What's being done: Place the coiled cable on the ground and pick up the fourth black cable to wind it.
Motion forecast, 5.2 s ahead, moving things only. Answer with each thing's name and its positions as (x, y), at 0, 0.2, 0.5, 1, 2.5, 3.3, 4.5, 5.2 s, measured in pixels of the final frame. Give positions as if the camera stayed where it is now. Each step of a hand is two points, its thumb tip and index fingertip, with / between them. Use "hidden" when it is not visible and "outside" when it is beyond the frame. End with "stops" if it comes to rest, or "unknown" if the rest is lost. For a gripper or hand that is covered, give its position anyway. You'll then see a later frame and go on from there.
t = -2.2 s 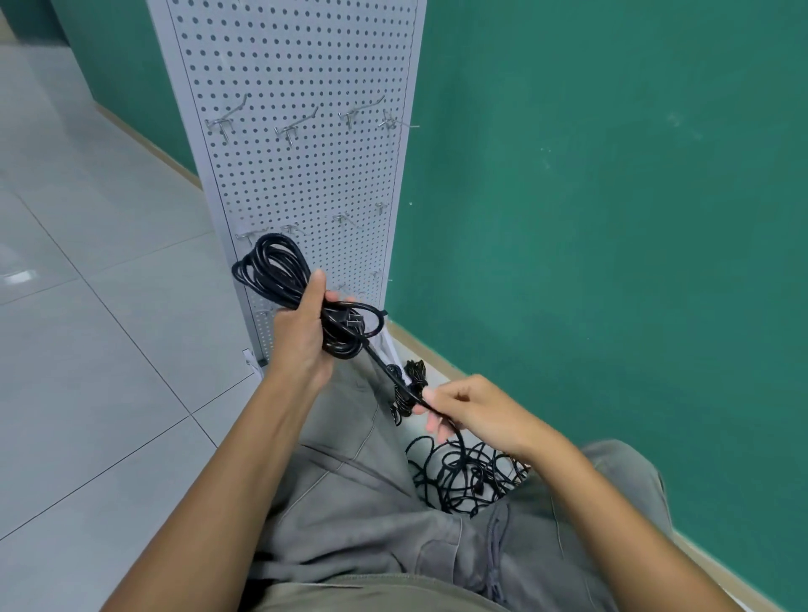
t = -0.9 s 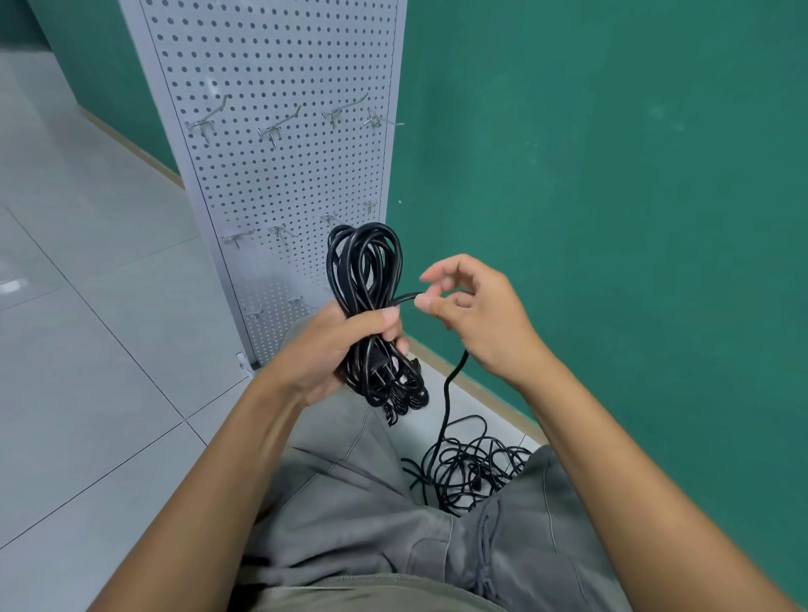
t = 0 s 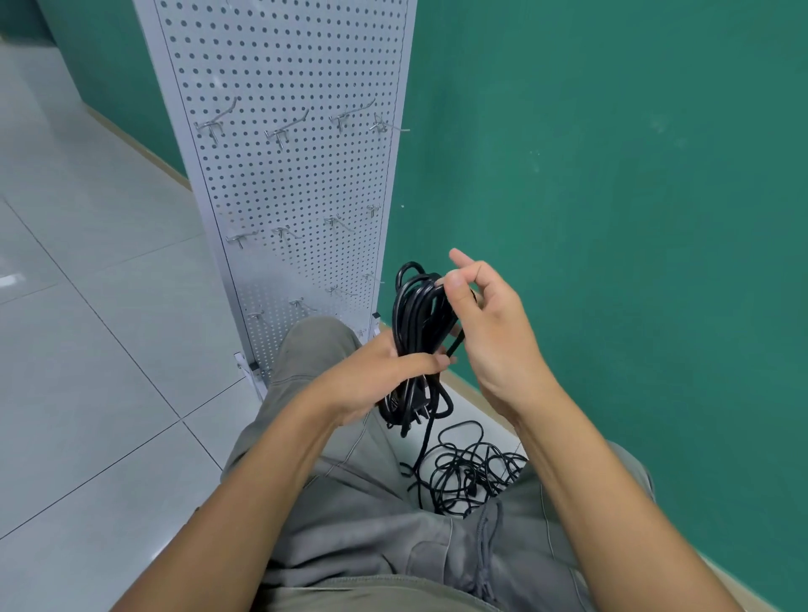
black power cable: (418, 343) (415, 344) (414, 350) (350, 309) (408, 345) (381, 329) (395, 339) (294, 306)
left hand: (448, 359)/(454, 352) (442, 364)/(441, 369) (444, 359)/(445, 364) (375, 287)/(380, 309) (443, 363)/(455, 350) (412, 320)/(426, 321) (426, 328)/(437, 339) (294, 270)/(309, 293)
right hand: (443, 273)/(436, 294) (435, 267)/(430, 281) (431, 265)/(424, 236) (450, 313)/(389, 344) (415, 338)/(459, 309) (447, 338)/(442, 352) (414, 274)/(410, 283) (404, 369)/(387, 416)

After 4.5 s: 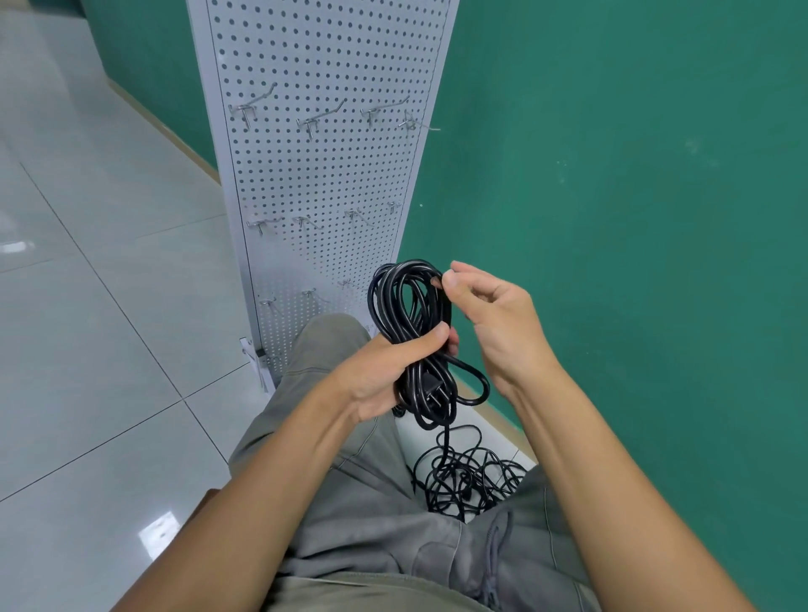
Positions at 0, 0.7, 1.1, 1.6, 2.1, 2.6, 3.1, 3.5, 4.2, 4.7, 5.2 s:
black power cable: (418, 338) (318, 297) (336, 298) (433, 349) (444, 359) (413, 342) (441, 354) (439, 353) (377, 315) (325, 302) (399, 323)
left hand: (449, 330)/(458, 341) (320, 261)/(334, 285) (355, 272)/(362, 298) (430, 307)/(477, 342) (458, 336)/(485, 354) (442, 322)/(458, 325) (479, 356)/(475, 365) (473, 357)/(483, 357) (402, 286)/(403, 310) (350, 277)/(353, 295) (420, 289)/(428, 327)
right hand: (443, 275)/(437, 283) (421, 368)/(399, 414) (428, 362)/(401, 351) (442, 341)/(473, 320) (443, 333)/(480, 321) (472, 382)/(462, 397) (478, 297)/(468, 316) (472, 285)/(467, 285) (480, 338)/(401, 384) (412, 395)/(402, 390) (440, 339)/(444, 321)

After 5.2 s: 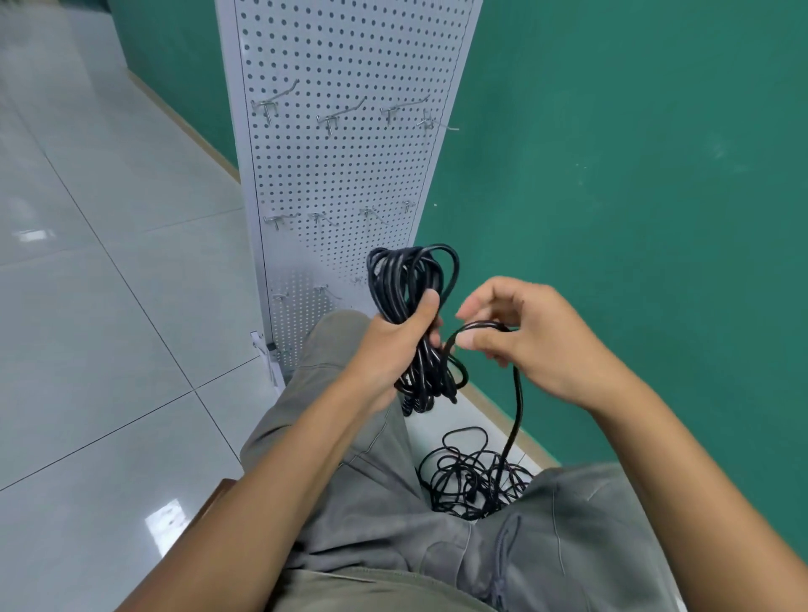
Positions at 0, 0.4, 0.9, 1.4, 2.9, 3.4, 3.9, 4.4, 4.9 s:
black power cable: (414, 322) (450, 340) (404, 316) (427, 334) (361, 296) (382, 315) (358, 300) (384, 317) (417, 343)
left hand: (436, 288)/(442, 327) (493, 342)/(484, 354) (439, 305)/(420, 327) (461, 321)/(450, 344) (382, 279)/(382, 296) (408, 302)/(399, 320) (388, 289)/(381, 294) (406, 294)/(408, 318) (444, 342)/(436, 357)
right hand: (456, 339)/(461, 321) (463, 345)/(492, 301) (479, 367)/(480, 366) (499, 297)/(492, 306) (473, 365)/(458, 394) (504, 332)/(477, 319) (499, 365)/(480, 349) (459, 354)/(431, 358) (509, 284)/(529, 286)

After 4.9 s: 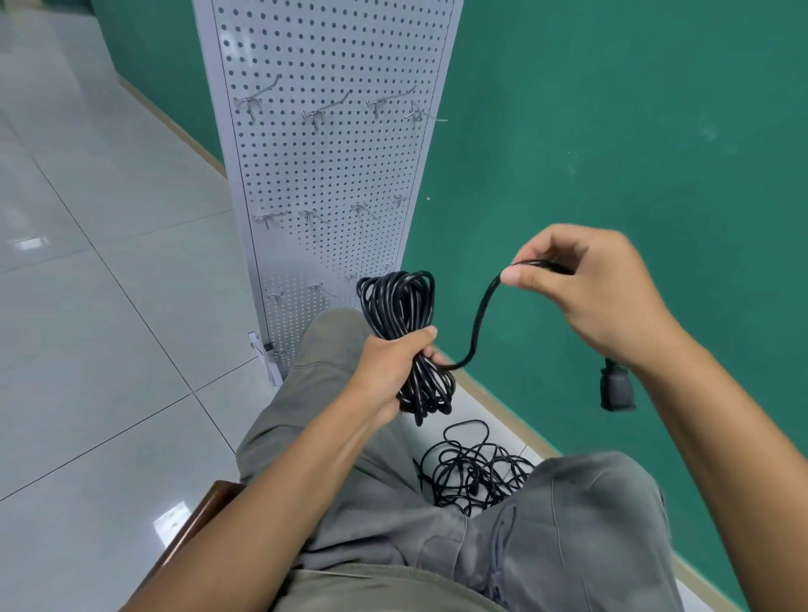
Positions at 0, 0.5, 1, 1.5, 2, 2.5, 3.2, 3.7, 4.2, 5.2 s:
black power cable: (408, 338) (450, 353) (541, 335) (526, 278) (480, 221) (492, 267) (480, 298) (517, 325) (553, 369) (542, 331)
left hand: (437, 336)/(428, 351) (474, 336)/(467, 368) (570, 375)/(551, 366) (578, 313)/(577, 301) (506, 153)/(535, 208) (542, 241)/(518, 266) (519, 283)/(498, 295) (553, 367)/(503, 343) (537, 417)/(510, 387) (572, 289)/(605, 338)
right hand: (497, 275)/(518, 276) (506, 214)/(514, 218) (478, 168)/(482, 164) (567, 89)/(510, 178) (561, 205)/(517, 213) (527, 281)/(526, 270) (551, 312)/(552, 336) (550, 306)/(564, 308) (572, 220)/(531, 293) (592, 325)/(543, 301)

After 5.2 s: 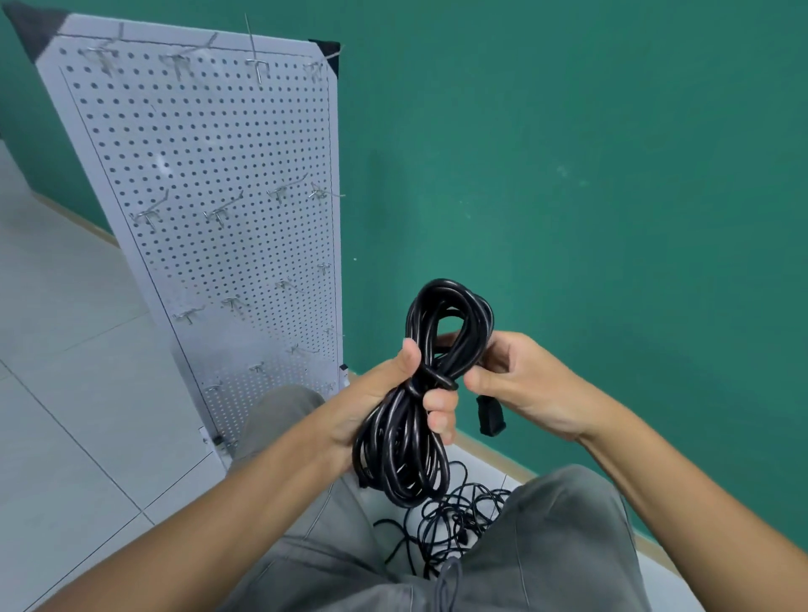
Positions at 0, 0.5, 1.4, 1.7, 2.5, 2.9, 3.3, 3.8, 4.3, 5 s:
black power cable: (425, 385) (414, 387) (413, 375) (426, 401) (401, 395) (393, 413) (389, 419) (389, 420) (408, 420) (402, 426)
left hand: (430, 346)/(480, 379) (442, 365)/(446, 361) (423, 345)/(433, 364) (441, 372)/(454, 372) (386, 368)/(403, 354) (390, 387)/(395, 372) (382, 395)/(390, 380) (384, 398)/(380, 375) (379, 395)/(393, 370) (388, 389)/(392, 373)
right hand: (457, 374)/(435, 351) (432, 372)/(422, 368) (473, 345)/(454, 354) (456, 379)/(454, 378) (425, 368)/(425, 362) (409, 381)/(409, 362) (399, 392)/(402, 371) (399, 397)/(402, 386) (424, 398)/(411, 372) (420, 403)/(418, 393)

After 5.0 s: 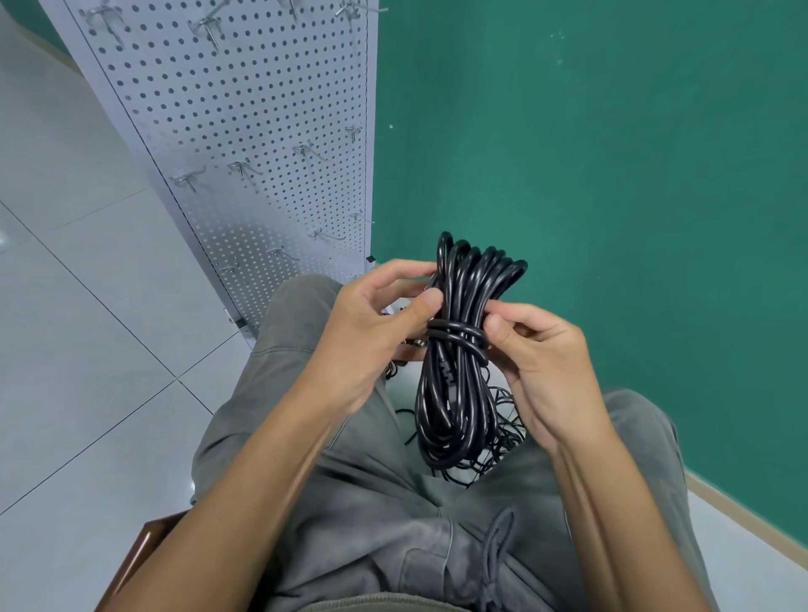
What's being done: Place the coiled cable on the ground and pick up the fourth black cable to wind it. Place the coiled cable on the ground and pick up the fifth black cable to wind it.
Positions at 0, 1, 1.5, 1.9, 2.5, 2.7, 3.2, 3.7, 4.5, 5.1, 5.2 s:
black power cable: (457, 343) (455, 287) (438, 281) (421, 315) (429, 332) (421, 331) stops
black power cable: (497, 442) (497, 442) (497, 442) (497, 442) (497, 442) (497, 442) (487, 360) (489, 341) (528, 313) (563, 276) (577, 244)
left hand: (443, 295)/(449, 273) (463, 246)/(477, 232) (445, 248)/(451, 239) (426, 295)/(417, 296) (436, 322)/(428, 319) (430, 319)/(424, 317) (436, 327)/(430, 327) (450, 336)/(442, 338) (512, 275)/(502, 287) outside/(642, 25) outside
right hand: (487, 317)/(480, 303) (480, 223)/(481, 210) (501, 234)/(486, 245) (484, 327)/(488, 343) (479, 373)/(479, 375) (473, 380)/(480, 389) (468, 368)/(473, 375) (481, 340)/(478, 361) (604, 200)/(551, 227) (725, 70)/(691, 91) outside

